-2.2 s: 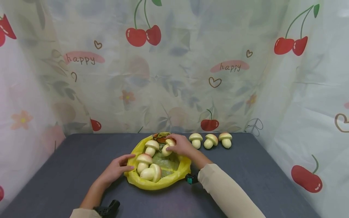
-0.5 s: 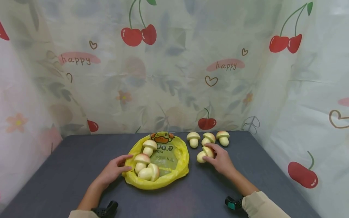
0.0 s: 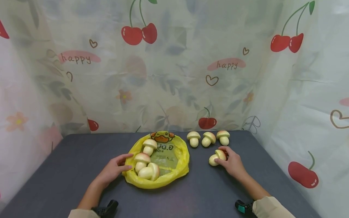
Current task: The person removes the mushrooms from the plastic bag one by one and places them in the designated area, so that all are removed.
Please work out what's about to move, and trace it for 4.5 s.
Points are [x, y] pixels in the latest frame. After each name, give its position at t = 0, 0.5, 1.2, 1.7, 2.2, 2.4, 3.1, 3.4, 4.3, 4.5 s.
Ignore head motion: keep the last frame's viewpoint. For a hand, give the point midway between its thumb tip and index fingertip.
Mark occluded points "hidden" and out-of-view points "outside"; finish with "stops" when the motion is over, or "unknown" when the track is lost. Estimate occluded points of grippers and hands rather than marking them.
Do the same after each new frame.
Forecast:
cream toy mushroom: [218, 158] [229, 155] [236, 150] [240, 145] [240, 140] [239, 139] [239, 139] [238, 138] [234, 135] [234, 135]
right hand: [215, 152] [226, 149] [235, 145] [238, 140] [239, 137] [239, 136] [240, 136] [241, 137] [234, 140] [228, 142]

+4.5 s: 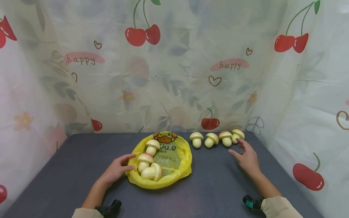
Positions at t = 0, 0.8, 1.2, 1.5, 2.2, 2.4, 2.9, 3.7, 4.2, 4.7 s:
pink-tipped toy mushroom: [152, 173] [152, 173] [152, 173] [152, 173] [152, 173] [152, 173] [158, 171] [167, 164] [177, 153] [190, 152]
right hand: [231, 143] [207, 147] [195, 144] [181, 144] [153, 156] [153, 159] [156, 161] [167, 160] [177, 150] [191, 150]

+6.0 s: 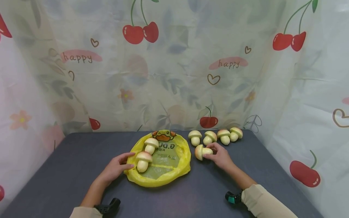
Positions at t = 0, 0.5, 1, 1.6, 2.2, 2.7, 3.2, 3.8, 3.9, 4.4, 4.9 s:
right hand: [204, 149] [205, 151] [203, 150] [202, 150] [205, 147] [203, 137] [191, 127] [176, 120] [173, 121] [165, 128] [156, 135]

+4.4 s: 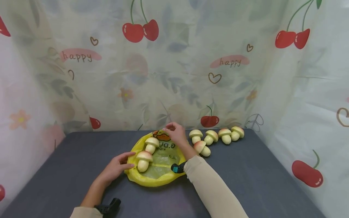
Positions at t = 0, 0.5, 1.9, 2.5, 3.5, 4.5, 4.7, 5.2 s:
cream toy mushroom: [152, 145] [152, 145] [160, 143] [170, 135] [205, 142] [221, 152] [221, 151] [221, 149]
right hand: [165, 127] [157, 135] [161, 136] [170, 130] [204, 137] [220, 145] [221, 144] [221, 142]

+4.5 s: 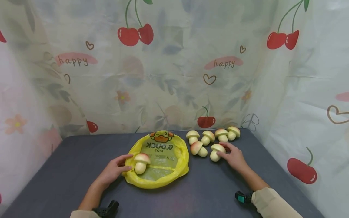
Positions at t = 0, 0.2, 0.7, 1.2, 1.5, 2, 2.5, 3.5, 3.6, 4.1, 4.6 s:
right hand: [216, 145] [217, 144] [217, 142] [217, 142] [218, 142] [223, 144] [222, 144] [187, 135] [184, 133] [166, 129] [151, 136]

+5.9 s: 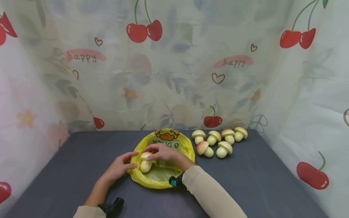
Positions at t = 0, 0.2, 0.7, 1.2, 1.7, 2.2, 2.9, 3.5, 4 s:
pink-tipped toy mushroom: [147, 161] [147, 161] [157, 149] [172, 137] [190, 132] [204, 132] [226, 135] [239, 136] [244, 144]
right hand: [146, 153] [147, 152] [157, 142] [173, 131] [191, 127] [205, 126] [228, 129] [241, 132] [245, 137]

